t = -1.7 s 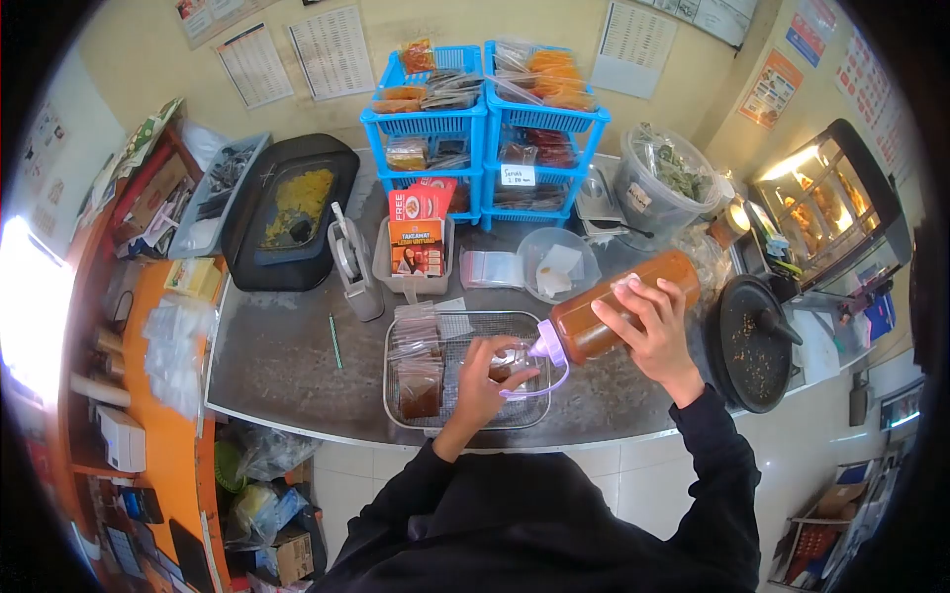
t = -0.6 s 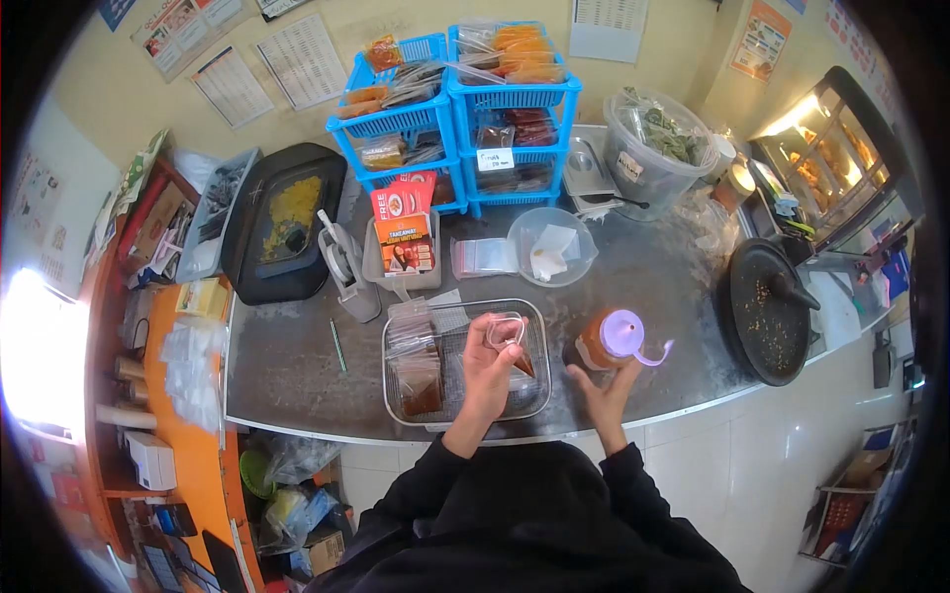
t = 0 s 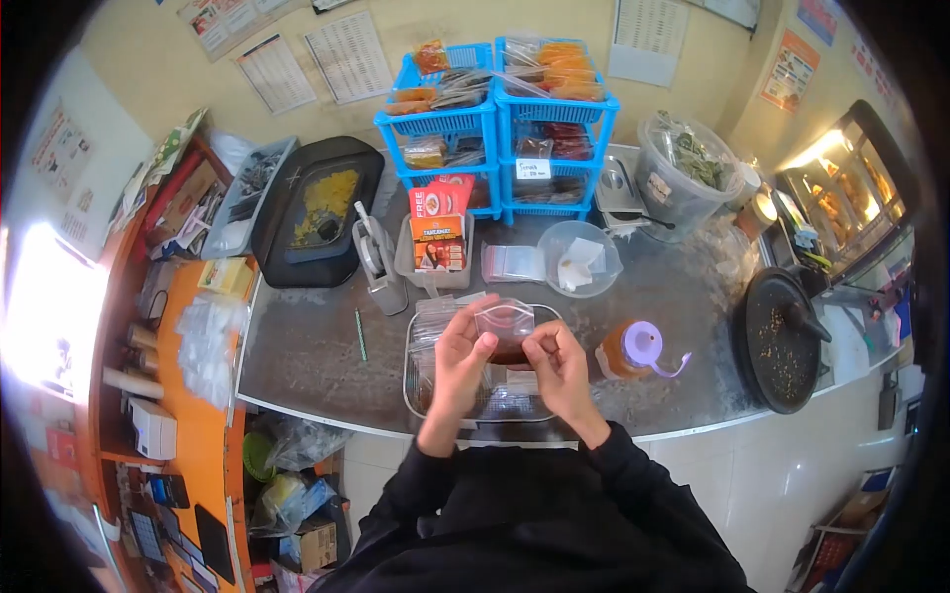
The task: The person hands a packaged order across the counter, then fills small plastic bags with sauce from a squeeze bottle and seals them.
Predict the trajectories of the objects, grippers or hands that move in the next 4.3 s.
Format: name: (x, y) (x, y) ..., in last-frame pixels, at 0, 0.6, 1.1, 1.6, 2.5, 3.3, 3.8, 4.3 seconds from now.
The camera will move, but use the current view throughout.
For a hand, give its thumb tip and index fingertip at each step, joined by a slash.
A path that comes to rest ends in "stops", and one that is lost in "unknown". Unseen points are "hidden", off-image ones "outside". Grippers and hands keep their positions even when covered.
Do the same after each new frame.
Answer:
sauce squeeze bottle with purple cap: (629, 350) (629, 350) (629, 350) (629, 350) (629, 350) (629, 350) (629, 350) (622, 316)
small clear zip bag: (506, 329) (481, 330) (443, 382) (443, 384) stops
small clear zip bag: hidden hidden hidden (484, 373) (504, 372) (533, 372) (531, 380) (518, 366)
left hand: (497, 331)/(489, 295) (470, 310)/(476, 303) (428, 368)/(433, 363) (433, 367)/(432, 356) (508, 367)/(506, 369) (547, 389)/(541, 339) (541, 400)/(542, 367) (539, 377)/(522, 348)
right hand: (525, 344)/(526, 340) (486, 307)/(482, 306) (455, 363)/(452, 357) (489, 372)/(494, 359) (510, 380)/(508, 358) (550, 375)/(540, 366) (593, 396)/(633, 380) (621, 336)/(617, 294)

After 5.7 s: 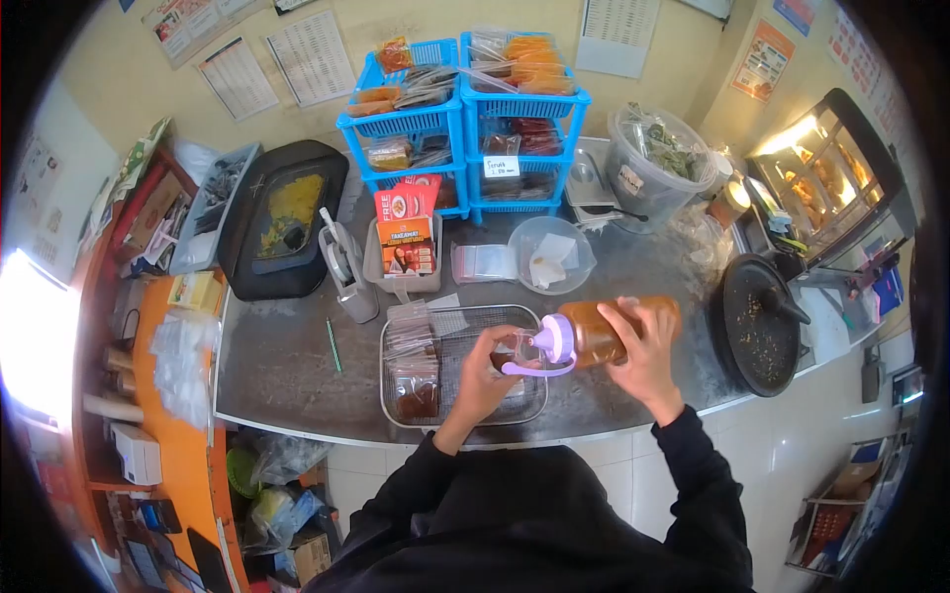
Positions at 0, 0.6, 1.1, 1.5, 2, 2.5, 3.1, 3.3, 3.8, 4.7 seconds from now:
small clear zip bag: (512, 357) (522, 344) (498, 332) (468, 324) (439, 352) (415, 397) (420, 380) (420, 388) stops
left hand: (535, 366)/(518, 333) (536, 355)/(515, 321) (492, 335)/(474, 283) (455, 307)/(468, 306) (423, 331)/(425, 323) (395, 384)/(404, 376) (409, 381)/(409, 362) (412, 379)/(411, 350) (416, 381)/(413, 358) (416, 379)/(415, 358)
right hand: (610, 350)/(605, 307) (582, 378)/(632, 360) (519, 343)/(519, 339) (487, 313)/(483, 298) (441, 331)/(438, 324) (424, 378)/(420, 376) (426, 368)/(434, 355) (433, 331)/(437, 312) (422, 329)/(407, 306) (422, 341)/(416, 324)

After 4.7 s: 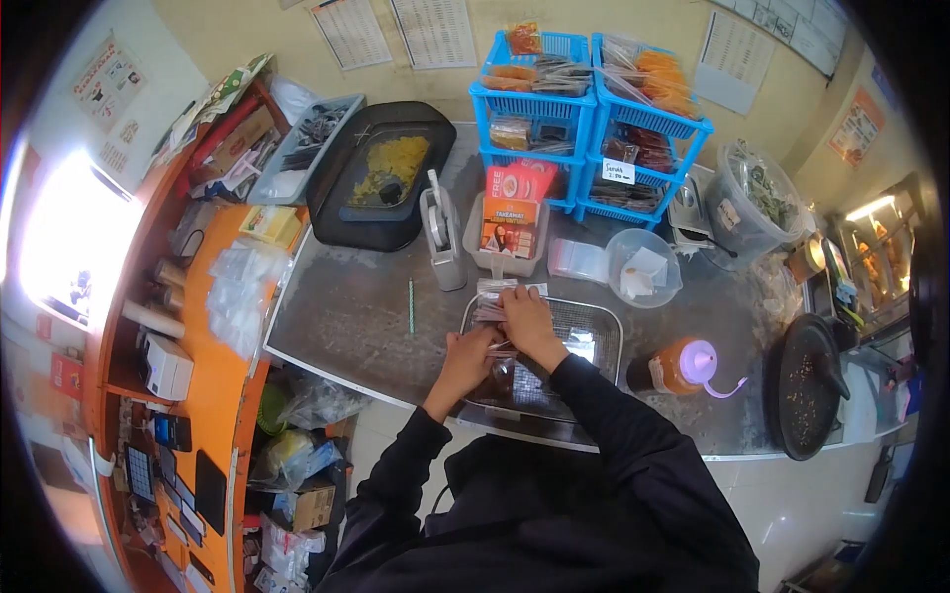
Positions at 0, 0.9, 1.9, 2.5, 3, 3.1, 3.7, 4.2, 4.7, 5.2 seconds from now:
row of filled sauce bags: (494, 311) (504, 314) (503, 320) (507, 319) (504, 321) (505, 323) (500, 328) stops
left hand: (493, 358)/(498, 336) (484, 356)/(490, 342) (489, 361)/(495, 335) (496, 354)/(497, 350) (487, 357)/(489, 344) (489, 356)/(494, 341) (486, 383)/(506, 375) (480, 380)/(468, 368) (476, 376)/(474, 369) (512, 392)/(509, 380)
right hand: (507, 322)/(506, 304) (520, 320)/(529, 296) (512, 357)/(524, 328) (528, 343)/(532, 336) (523, 344)/(530, 332) (523, 346)/(531, 330) (523, 344)/(530, 338) (517, 352)/(528, 342) (521, 348)/(521, 341) (523, 353)/(521, 336)

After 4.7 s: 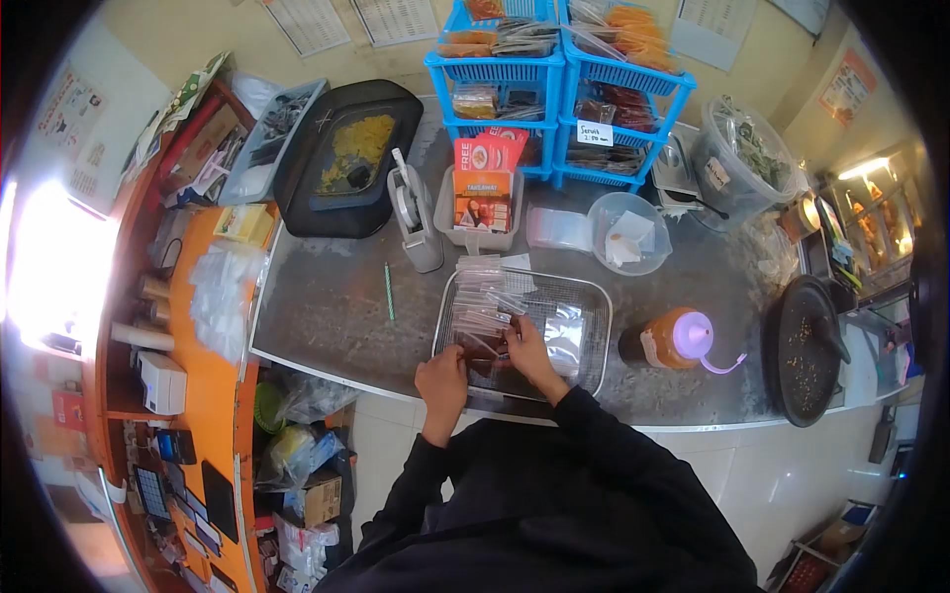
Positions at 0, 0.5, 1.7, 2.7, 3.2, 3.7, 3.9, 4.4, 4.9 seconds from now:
row of filled sauce bags: (479, 317) (478, 315) (477, 310) (489, 296) (489, 318) stops
small clear zip bag: hidden hidden hidden (564, 337) (569, 355) (573, 358) (579, 348) (602, 366) (582, 351)
left hand: (460, 360)/(457, 354) (499, 375)/(494, 362) (462, 337)/(442, 311) (528, 340)/(524, 322) (571, 357)/(574, 354) (576, 363)/(570, 365) (575, 363)/(564, 361) (603, 388)/(617, 343) (592, 367)/(588, 331)
right hand: (505, 326)/(505, 319) (507, 332)/(504, 315) (489, 351)/(507, 299) (574, 340)/(572, 332) (582, 367)/(587, 351) (583, 365)/(583, 357) (594, 352)/(600, 344) (610, 379)/(611, 366) (643, 353)/(688, 336)

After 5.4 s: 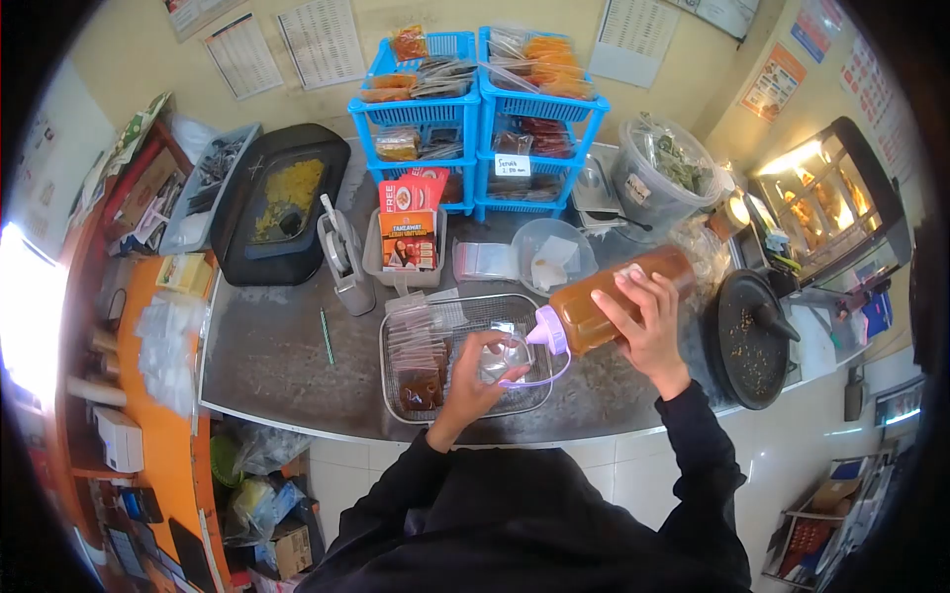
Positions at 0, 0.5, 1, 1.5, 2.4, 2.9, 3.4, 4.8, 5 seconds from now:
sauce squeeze bottle with purple cap: (613, 301) (621, 302) (633, 313) (617, 344) (630, 348) stops
small clear zip bag: (503, 360) (505, 361) (517, 358) (549, 351) (535, 341) (509, 330) (499, 341) (460, 317) (460, 317)
left hand: (525, 370)/(508, 341) (530, 367)/(513, 339) (536, 366)/(525, 335) (562, 367)/(550, 329) (528, 332)/(527, 304) (497, 308)/(501, 303) (488, 320)/(494, 317) (497, 355)/(493, 354) (514, 360)/(515, 365)
right hand: (617, 320)/(596, 297) (627, 316)/(597, 302) (640, 327)/(614, 309) (601, 370)/(638, 327) (554, 357)/(550, 352) (519, 303)/(514, 296) (509, 322)/(504, 316) (520, 357)/(526, 346) (523, 371)/(527, 357)

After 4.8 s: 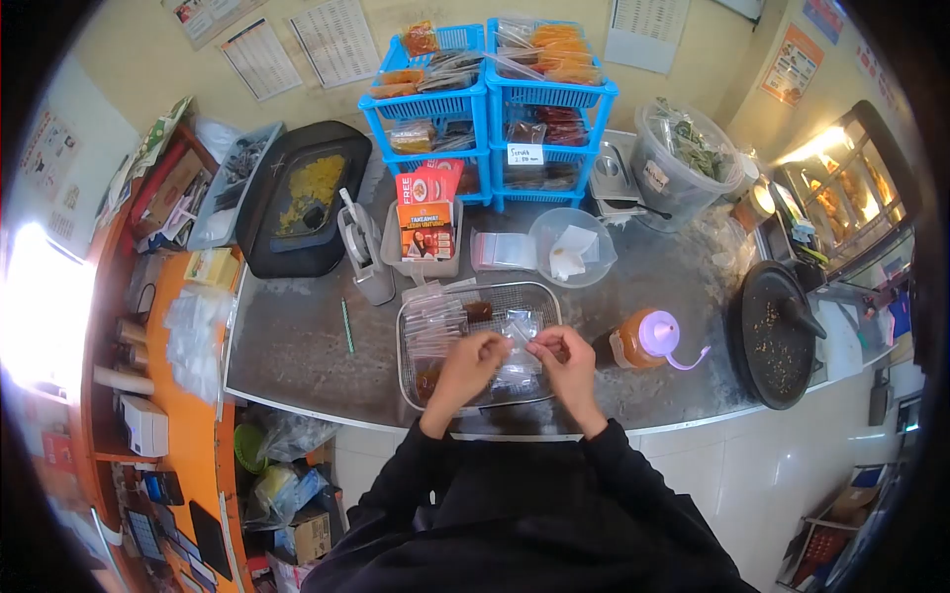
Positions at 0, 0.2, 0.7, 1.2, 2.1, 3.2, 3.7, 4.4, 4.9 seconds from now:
sauce squeeze bottle with purple cap: (644, 339) (644, 339) (644, 339) (644, 339) (610, 321) (649, 301) (619, 335) (645, 347) (645, 347)
small clear zip bag: (518, 348) (523, 356) (537, 359) (562, 356) (530, 357) (529, 348) (554, 340) (553, 332) (528, 306)
left hand: (507, 344)/(504, 343) (522, 349)/(524, 354) (545, 357)/(534, 357) (569, 375)/(569, 321) (548, 376)/(533, 342) (552, 361)/(538, 322) (565, 358)/(552, 318) (567, 336)/(539, 304) (527, 287)/(535, 280)
right hand: (531, 347)/(537, 336) (531, 360)/(535, 347) (551, 360)/(552, 350) (572, 362)/(573, 350) (616, 337)/(643, 295) (655, 313)/(628, 293) (614, 362)/(646, 317) (566, 357)/(583, 338) (552, 303)/(552, 285)

